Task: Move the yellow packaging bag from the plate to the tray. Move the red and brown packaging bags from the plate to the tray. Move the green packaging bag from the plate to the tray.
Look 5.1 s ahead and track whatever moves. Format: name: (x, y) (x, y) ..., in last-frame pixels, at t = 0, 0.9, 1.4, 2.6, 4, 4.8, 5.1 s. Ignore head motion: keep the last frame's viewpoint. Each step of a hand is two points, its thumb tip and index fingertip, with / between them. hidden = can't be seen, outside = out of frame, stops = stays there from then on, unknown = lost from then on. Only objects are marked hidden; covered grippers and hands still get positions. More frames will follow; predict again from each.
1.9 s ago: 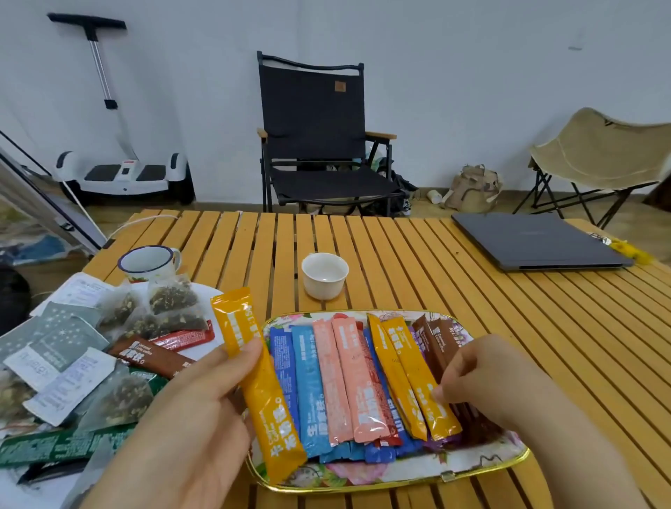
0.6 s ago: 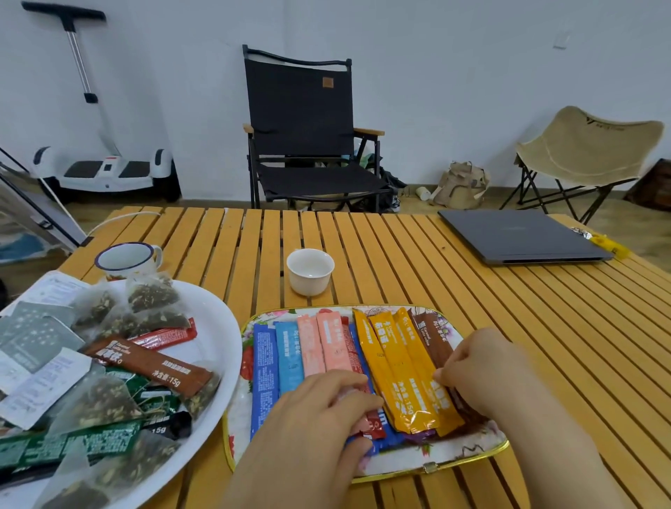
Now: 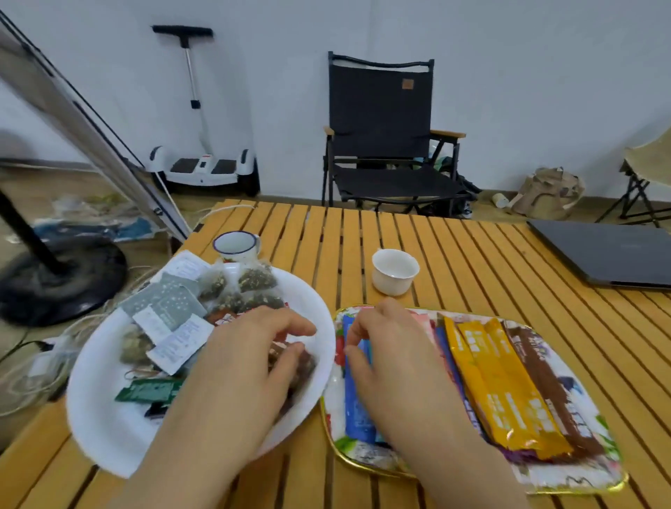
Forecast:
brown stick sachet: (278, 355) (307, 294) (339, 285) (296, 333) (296, 333) (298, 329) (309, 332)
red stick sachet: (217, 315) (217, 315) (251, 336) (220, 266) (458, 372) stops
left hand: (305, 340)/(324, 329) (250, 324)/(252, 311) (269, 335)/(275, 344) (247, 276)/(225, 274) (447, 403)/(453, 365) (240, 363)/(250, 340) (262, 353)/(241, 360)
right hand: (347, 330)/(344, 327) (374, 296)/(355, 294) (397, 289)/(375, 291) (314, 301)/(294, 325) (452, 392)/(468, 365) (320, 354)/(287, 313) (332, 347)/(309, 274)

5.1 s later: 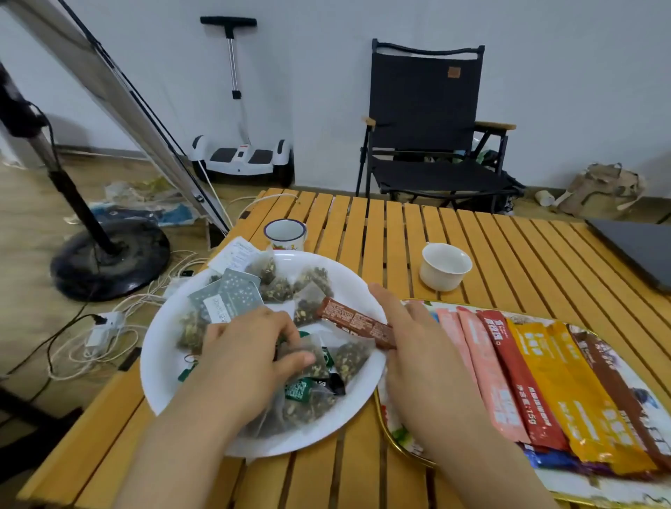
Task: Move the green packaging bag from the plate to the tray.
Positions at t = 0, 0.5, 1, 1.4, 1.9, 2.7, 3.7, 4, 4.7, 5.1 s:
brown stick sachet: (358, 322) (359, 308) (355, 310) (355, 316) (365, 305) (404, 299) (561, 375) (597, 427) (583, 385) (604, 373)
green stick sachet: (288, 388) (280, 374) (286, 355) (296, 344) (297, 322) (273, 297) (424, 326) (434, 332) (478, 341) (502, 335)
green stick sachet: (302, 343) (302, 343) (302, 343) (303, 332) (284, 324) (240, 303) (416, 337) (421, 342) (469, 354) (503, 354)
green stick sachet: hidden hidden hidden hidden hidden (235, 310) (354, 342) (356, 343) (404, 351) (433, 354)
left hand: (321, 339)/(300, 344) (264, 380)/(282, 362) (279, 350)/(290, 336) (297, 340)/(304, 292) (309, 326)/(309, 307) (247, 247)/(270, 244) (367, 285)/(372, 289) (380, 285)/(379, 285) (427, 297)/(422, 307) (448, 294)/(450, 305)
right hand: (390, 338)/(370, 263) (391, 337)/(376, 278) (389, 337)/(376, 285) (387, 345)/(373, 294) (390, 337)/(383, 289) (378, 357)/(369, 328) (541, 368)/(571, 367) (526, 329)/(521, 350) (565, 367)/(591, 385) (567, 357)/(591, 373)

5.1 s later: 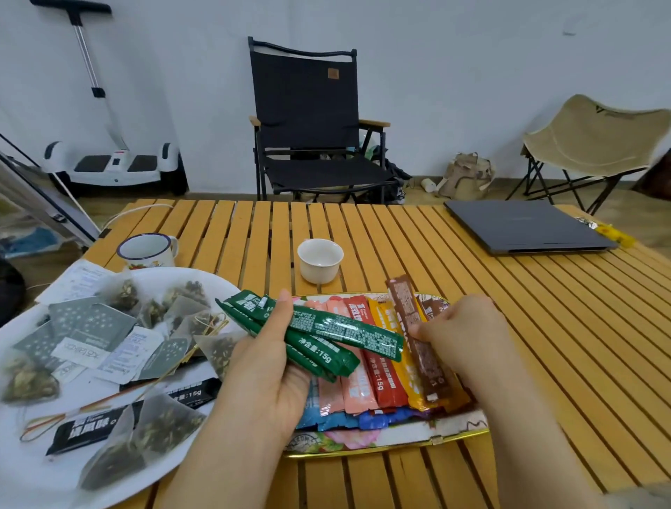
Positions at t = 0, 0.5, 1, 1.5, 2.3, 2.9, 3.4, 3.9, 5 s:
brown stick sachet: (416, 336) (461, 345) (440, 307) stops
green stick sachet: (322, 323) (349, 337) (343, 336) (327, 348) (417, 345) stops
green stick sachet: (301, 344) (322, 354) (315, 354) (286, 337) (313, 345) (325, 333) (328, 322) (410, 336) (401, 346)
green stick sachet: (288, 351) (317, 359) (318, 361) (287, 347) (310, 358) (304, 337) (312, 336) (308, 346) (318, 325)
left hand: (296, 291)/(302, 300) (319, 299)/(327, 309) (319, 296)/(324, 308) (296, 286)/(307, 296) (305, 288)/(320, 305) (313, 289)/(328, 290) (315, 290)/(327, 281) (313, 296)/(329, 293) (298, 283)/(321, 273)
right hand: (408, 326)/(426, 336) (452, 333)/(475, 335) (473, 324)/(482, 335) (337, 343)/(339, 344) (404, 344)/(427, 337) (350, 332)/(359, 351) (344, 340)/(354, 351) (410, 335)/(422, 344) (418, 339)/(429, 342)

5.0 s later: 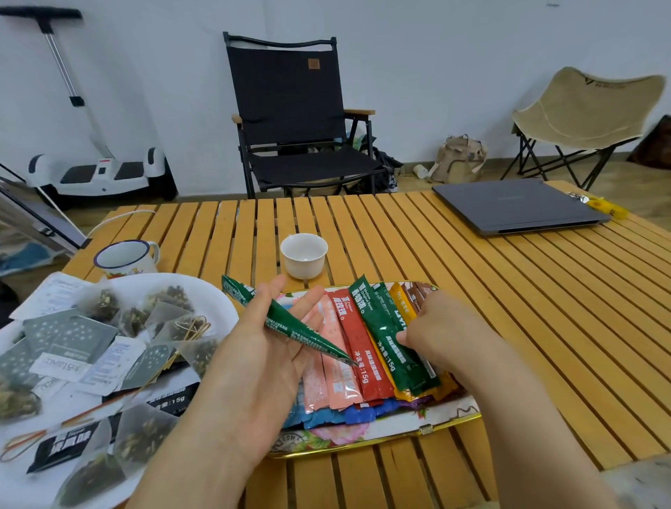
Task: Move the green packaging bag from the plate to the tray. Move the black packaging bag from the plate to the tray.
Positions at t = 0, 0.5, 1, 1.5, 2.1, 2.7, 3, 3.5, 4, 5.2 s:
green stick sachet: (288, 321) (287, 313) (301, 313) (428, 314) (417, 327) (413, 328) (413, 328) (401, 318) stops
black stick sachets: (113, 428) (113, 428) (113, 428) (113, 428) (113, 428) (113, 428) (113, 428) (113, 428) (75, 445) (61, 398)
left hand: (271, 279)/(297, 268) (275, 276)/(291, 246) (285, 271)/(301, 248) (317, 321)/(323, 304) (306, 329)/(320, 319) (298, 332)/(314, 319) (290, 330)/(306, 317) (176, 354)/(200, 334) (69, 416)/(101, 417) (29, 393)/(17, 380)
right hand: (404, 327)/(414, 329) (353, 301)/(356, 328) (326, 313)/(326, 338) (439, 317)/(450, 333) (409, 307)/(429, 330) (396, 303)/(422, 323) (395, 302)/(427, 320) (306, 292)/(316, 312) (150, 404)/(140, 380) (182, 385)/(156, 369)

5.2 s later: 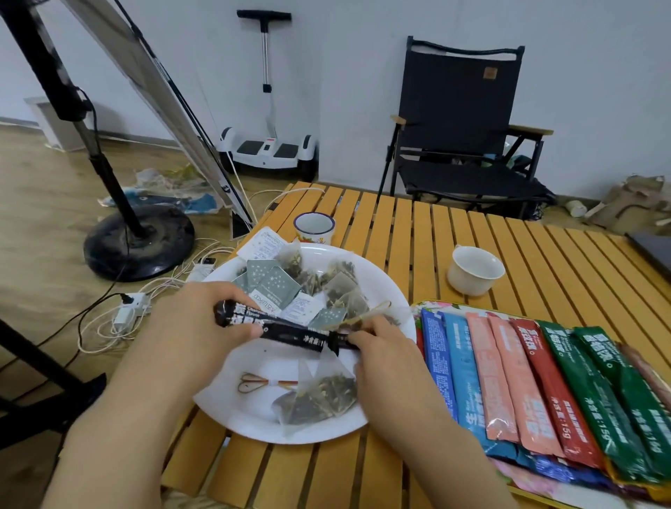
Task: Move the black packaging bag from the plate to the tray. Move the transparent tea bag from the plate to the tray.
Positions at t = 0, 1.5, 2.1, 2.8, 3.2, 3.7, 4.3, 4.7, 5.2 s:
black stick sachets: (286, 331) (495, 371) (486, 370) (476, 381) stops
transparent pyramid tea bag: (230, 316) (230, 316) (230, 316) (239, 323) (245, 326) (251, 290) (266, 319) (256, 293) (301, 303)
transparent pyramid tea bag: hidden hidden hidden hidden hidden hidden hidden (304, 284) (320, 294)
transparent pyramid tea bag: (299, 403) (299, 403) (299, 403) (298, 399) (333, 365) (326, 364) (333, 373) (331, 343) (329, 345)
transparent pyramid tea bag: (334, 389) (334, 389) (334, 389) hidden hidden (355, 358) (356, 341) (357, 330) (363, 335)
left hand: (267, 318)/(263, 304) (493, 373)/(487, 335) (487, 382)/(484, 333) (271, 326)/(287, 286) (227, 343)/(245, 297) (246, 294)/(241, 256) (265, 324)/(250, 279) (258, 297)/(259, 277) (318, 310)/(336, 271)
right hand: (359, 356)/(337, 333) (508, 364)/(519, 376) (497, 350)/(488, 335) (334, 375)/(330, 382) (352, 375)/(349, 367) (363, 363)/(350, 356) (355, 357)/(348, 363) (359, 342)/(343, 333) (362, 342)/(317, 301)

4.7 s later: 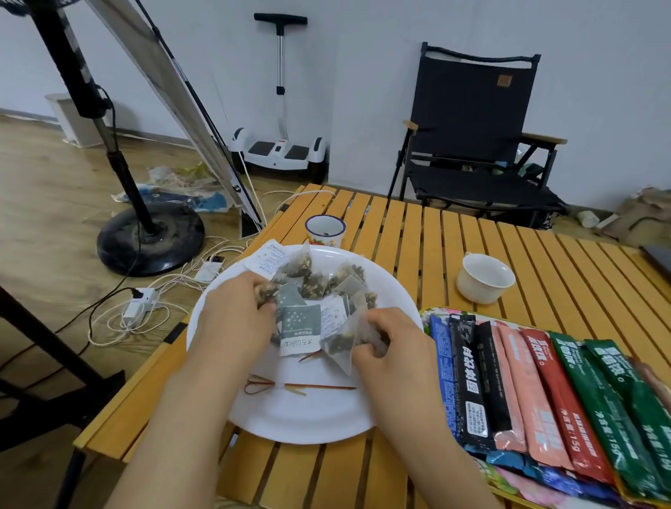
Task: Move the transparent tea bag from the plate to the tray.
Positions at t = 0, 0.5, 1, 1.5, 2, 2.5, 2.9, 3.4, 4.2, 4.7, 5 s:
transparent pyramid tea bag: (266, 293) (312, 304) (270, 286) (417, 308) (497, 353) (475, 361) (473, 363) (475, 378) (528, 352) (518, 370) (507, 390)
transparent pyramid tea bag: (315, 285) (330, 296) (304, 286) (435, 297) (501, 354) (494, 349) (505, 341) (519, 344) stops
transparent pyramid tea bag: (341, 345) (340, 347) (356, 348) (506, 321) (554, 325) (545, 365) (495, 382) (504, 420) stops
transparent pyramid tea bag: (367, 334) (373, 339) (384, 338) (549, 345) (579, 350) (586, 381) (584, 410) (582, 443) (574, 443) (591, 401) (535, 368)
transparent pyramid tea bag: hidden hidden hidden (574, 318) (622, 330) (620, 351) (545, 364) (546, 379) (535, 367) (535, 367) hidden
left hand: (269, 297)/(271, 277) (329, 312)/(348, 274) (289, 280)/(297, 279) (413, 288)/(418, 287) (481, 346)/(498, 329) (458, 352)/(489, 334) (459, 354)/(495, 322) (443, 377)/(464, 351) (483, 343)/(478, 318) (500, 357)/(494, 332) (466, 369)/(464, 343)
right hand: (368, 345)/(353, 336) (372, 346)/(328, 303) (378, 346)/(360, 316) (531, 317)/(535, 298) (568, 316)/(578, 307) (557, 353)/(565, 345) (499, 366)/(512, 356) (541, 390)/(545, 365) (560, 430)/(583, 409) (593, 376)/(610, 391) (544, 343)/(558, 357)

